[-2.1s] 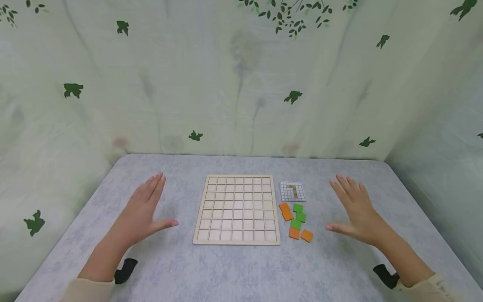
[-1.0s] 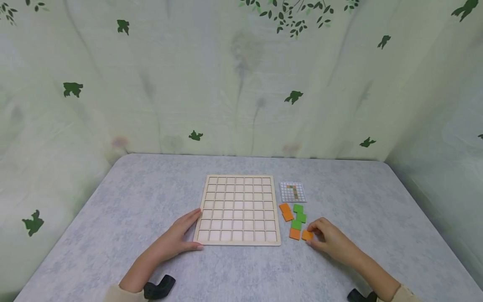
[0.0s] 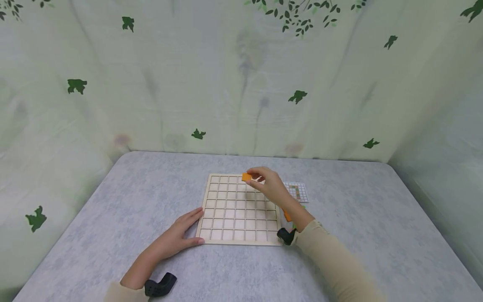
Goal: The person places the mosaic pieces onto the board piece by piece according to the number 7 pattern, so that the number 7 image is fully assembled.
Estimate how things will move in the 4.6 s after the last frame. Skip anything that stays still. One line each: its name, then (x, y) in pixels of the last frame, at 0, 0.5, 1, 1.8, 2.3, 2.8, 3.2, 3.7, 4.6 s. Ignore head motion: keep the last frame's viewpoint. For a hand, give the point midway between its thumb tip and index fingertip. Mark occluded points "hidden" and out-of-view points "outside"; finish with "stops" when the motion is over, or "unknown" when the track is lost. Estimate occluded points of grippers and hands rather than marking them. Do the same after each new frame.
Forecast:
orange square mosaic tile: (247, 177) (233, 180) (232, 187) stops
green square mosaic tile: (303, 218) (303, 218) (303, 218) (303, 218) (303, 218) (303, 218) (304, 217) (302, 206) (247, 176)
right hand: (239, 177) (226, 180) (224, 186) (228, 176) (267, 185) (292, 212) (297, 218) (296, 207) (240, 176)

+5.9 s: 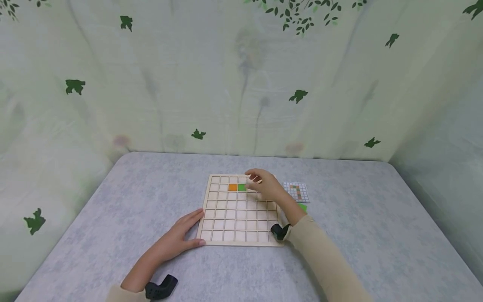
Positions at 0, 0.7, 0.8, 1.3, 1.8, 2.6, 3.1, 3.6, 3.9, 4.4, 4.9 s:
orange square mosaic tile: (288, 208) (288, 208) (288, 208) (287, 208) (286, 200) (250, 178) (252, 188) stops
right hand: (239, 180) (278, 197) (280, 201) (281, 208) (277, 202) (243, 178) (244, 186) (246, 182) (256, 179) (285, 194) (290, 207)

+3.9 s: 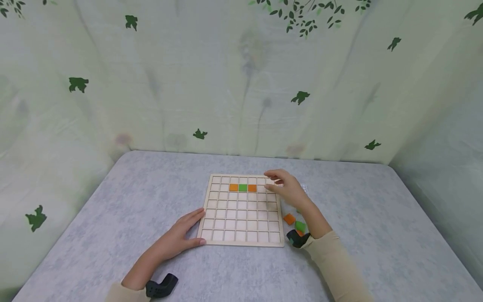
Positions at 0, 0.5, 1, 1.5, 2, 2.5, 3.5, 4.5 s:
green square mosaic tile: (303, 209) (303, 209) (302, 208) (299, 205) (274, 184) (253, 188) (252, 196) (252, 196)
right hand: (257, 180) (286, 195) (291, 208) (290, 205) (265, 185) (245, 188) (253, 186) (278, 219)

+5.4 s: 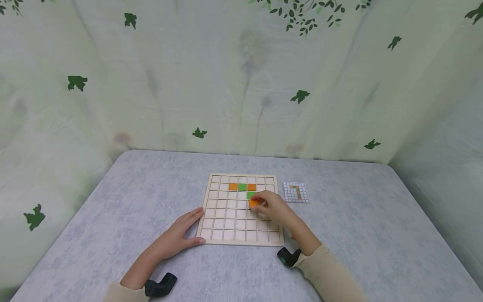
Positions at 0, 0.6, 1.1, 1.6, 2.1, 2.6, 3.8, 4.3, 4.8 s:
green square mosaic tile: (299, 226) (299, 226) (299, 226) (299, 226) (300, 227) (296, 223) (252, 214) stops
right hand: (244, 204) (241, 205) (252, 198) (285, 216) (292, 227) (288, 224) (244, 214) (253, 203) (278, 221)

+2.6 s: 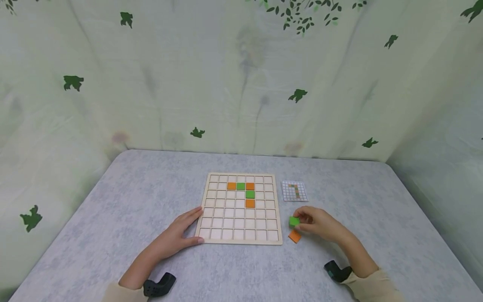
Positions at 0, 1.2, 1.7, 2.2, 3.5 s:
green square mosaic tile: (294, 221) (250, 213) stops
right hand: (287, 223) (242, 213) (251, 202) (276, 220) unknown

